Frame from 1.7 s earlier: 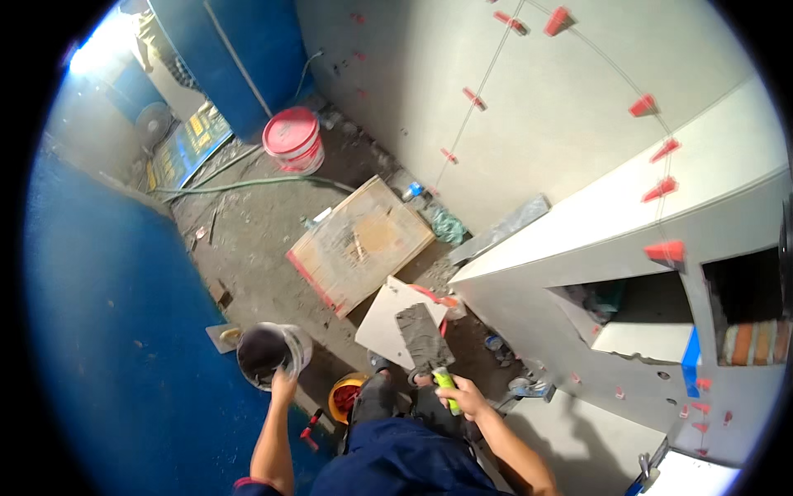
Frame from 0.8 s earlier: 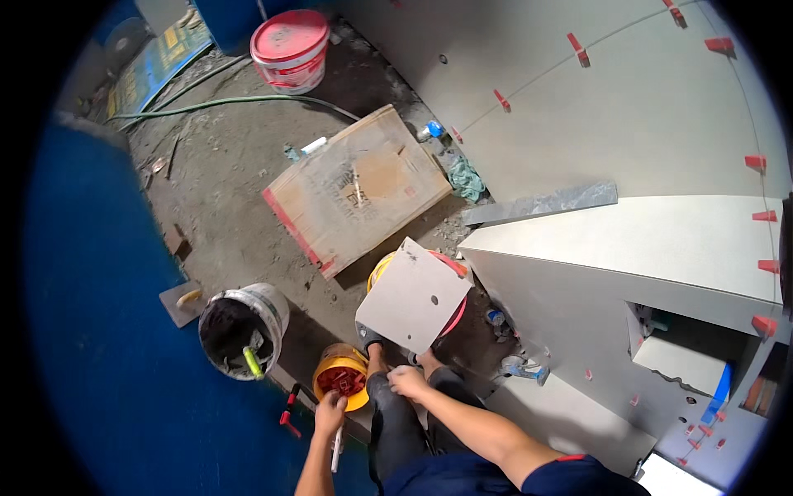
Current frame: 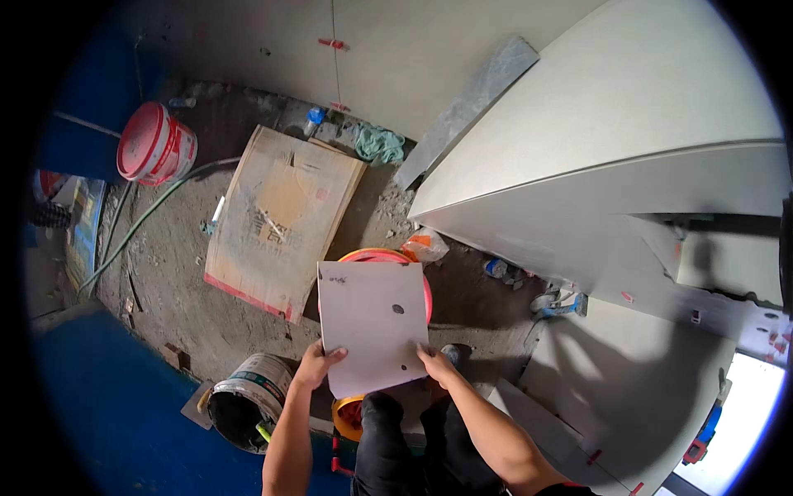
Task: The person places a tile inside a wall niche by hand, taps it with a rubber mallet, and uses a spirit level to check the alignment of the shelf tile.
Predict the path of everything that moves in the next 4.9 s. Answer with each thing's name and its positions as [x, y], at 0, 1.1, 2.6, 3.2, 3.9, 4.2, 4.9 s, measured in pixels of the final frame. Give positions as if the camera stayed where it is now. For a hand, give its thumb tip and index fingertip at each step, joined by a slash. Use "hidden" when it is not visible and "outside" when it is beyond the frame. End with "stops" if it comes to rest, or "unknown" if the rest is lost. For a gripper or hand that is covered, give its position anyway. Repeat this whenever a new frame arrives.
left hand: [345, 351]/[345, 343] outside unknown
right hand: [417, 345]/[421, 348] [670, 492]/[656, 472] unknown

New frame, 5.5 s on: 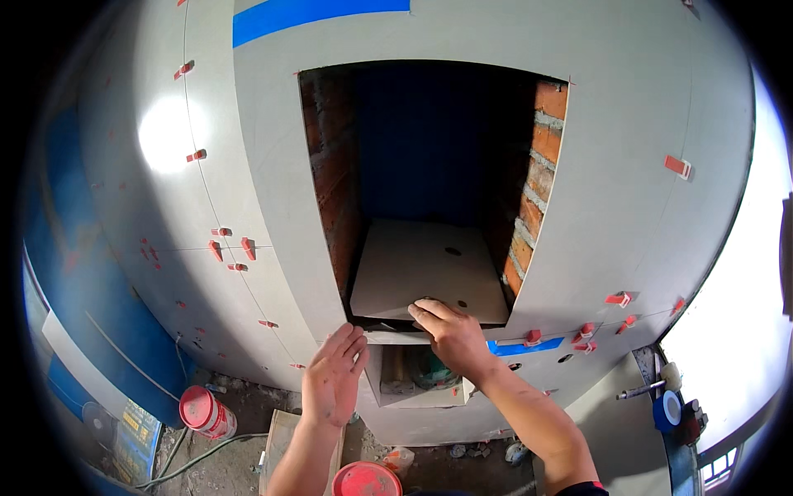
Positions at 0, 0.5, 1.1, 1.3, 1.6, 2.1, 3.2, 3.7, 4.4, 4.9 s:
light grey tile with two dark spots: [425, 270] [426, 279] [427, 286] [426, 286] [412, 284] [417, 283] [424, 281] [433, 282] stops
left hand: [337, 357]/[351, 329] [327, 304]/[297, 282] [340, 311]/[289, 286] [342, 315]/[287, 286] [312, 315]/[271, 290] [356, 348]/[362, 330] [368, 343]/[371, 329] [446, 333]/[430, 308] [441, 329]/[424, 304] [439, 330]/[424, 303]
right hand: [424, 324]/[416, 310] [382, 260]/[388, 245] [378, 271]/[386, 251] [378, 270]/[385, 250] [392, 247]/[396, 245] [450, 228]/[455, 218] [470, 224]/[475, 220] [462, 225]/[469, 214] [449, 216]/[460, 216] [445, 220]/[459, 202]

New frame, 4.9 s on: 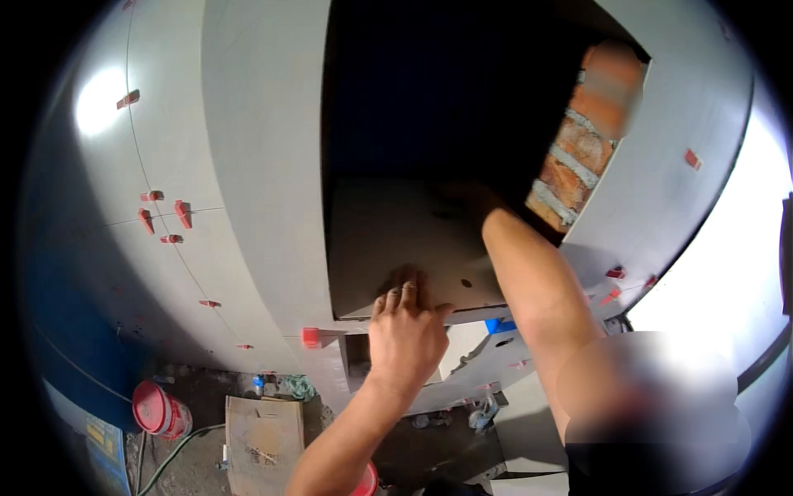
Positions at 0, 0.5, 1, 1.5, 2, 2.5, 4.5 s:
light grey tile with two dark spots: [415, 246] [425, 241] [417, 244] [411, 247] [407, 244] [411, 246] [445, 243]
left hand: [441, 308]/[421, 276] [400, 192]/[388, 188] [373, 173]/[362, 171] [377, 173]/[366, 174] [361, 178]/[352, 174] [380, 201]/[361, 188] [484, 421]/[480, 407]
right hand: [423, 176]/[437, 157] [411, 300]/[411, 283] [374, 337]/[392, 294] [390, 328]/[389, 293] [391, 329]/[390, 294] [387, 327]/[387, 297] [509, 487]/[513, 488]

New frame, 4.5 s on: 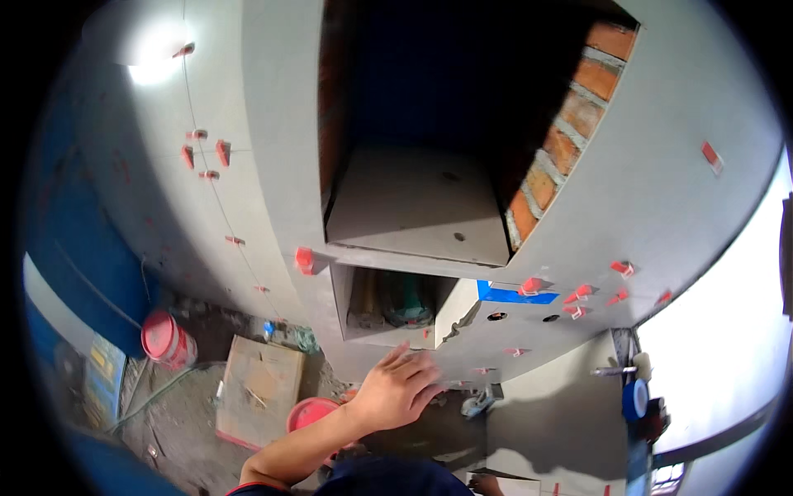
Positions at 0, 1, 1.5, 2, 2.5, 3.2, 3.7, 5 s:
left hand: [430, 386]/[428, 370] [395, 257]/[372, 242] [385, 229]/[365, 229] [383, 232]/[369, 234] [359, 268]/[365, 251] [378, 255]/[388, 238] [397, 246]/[389, 238] [381, 255]/[367, 245]
right hand: [472, 481]/[475, 483] [487, 418]/[489, 413] [487, 411]/[489, 404] [480, 409]/[483, 402] [448, 388]/[443, 380] [438, 270]/[432, 256] [465, 267]/[458, 252] [446, 252]/[436, 240]

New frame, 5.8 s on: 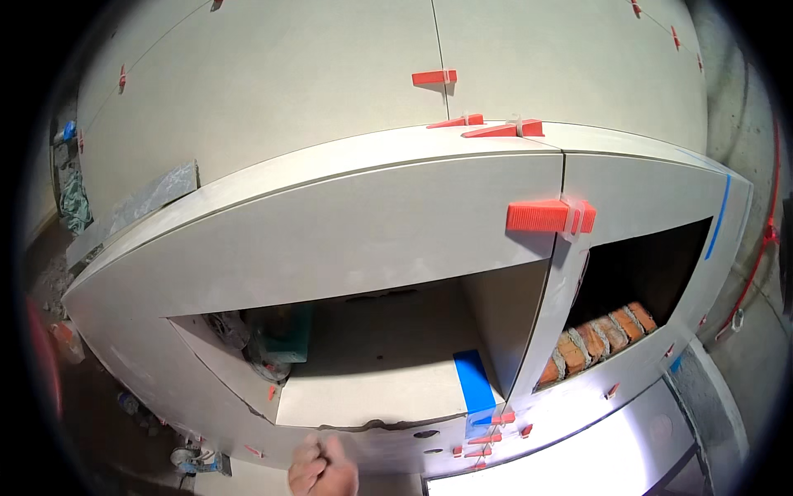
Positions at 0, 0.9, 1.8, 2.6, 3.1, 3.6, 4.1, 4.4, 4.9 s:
left hand: outside outside outside/[251, 468] [458, 256]/[542, 210] [463, 386]/[505, 347] [456, 452]/[478, 424] outside/[360, 489] outside outside
right hand: [315, 440]/[298, 441] outside outside outside outside outside outside outside unknown

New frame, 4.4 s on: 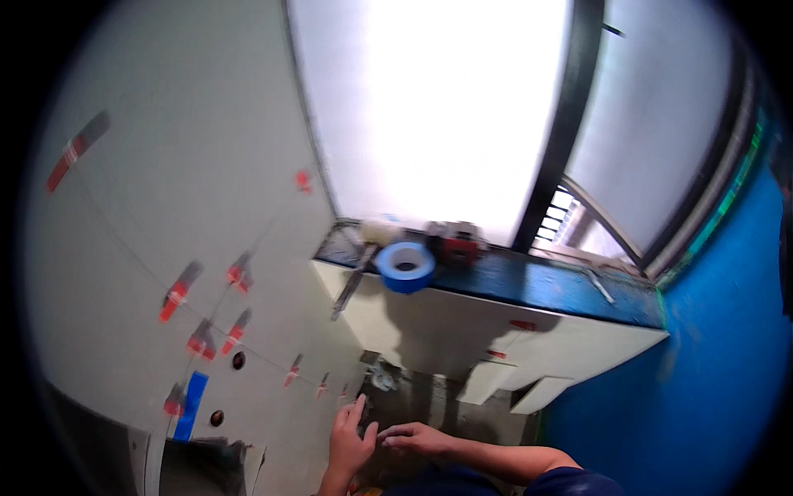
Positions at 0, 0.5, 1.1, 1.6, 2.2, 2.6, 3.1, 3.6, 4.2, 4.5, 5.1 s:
left hand: [374, 426]/[361, 397] [488, 284]/[496, 265] [380, 450]/[377, 453] outside [176, 462]/[139, 453] [155, 459]/[134, 448] [211, 481]/[205, 481] [167, 460]/[120, 456] [211, 487]/[193, 479] [120, 431]/[105, 423] [134, 427]/[118, 404]
right hand: [387, 442]/[377, 440] [495, 430]/[486, 426] [439, 417]/[433, 417] [358, 445]/[357, 442] [374, 460]/[375, 456] [360, 468]/[362, 462] [374, 469]/[376, 465] [378, 459]/[379, 456] [377, 463]/[379, 460] [385, 453]/[386, 448] [394, 459]/[395, 453]

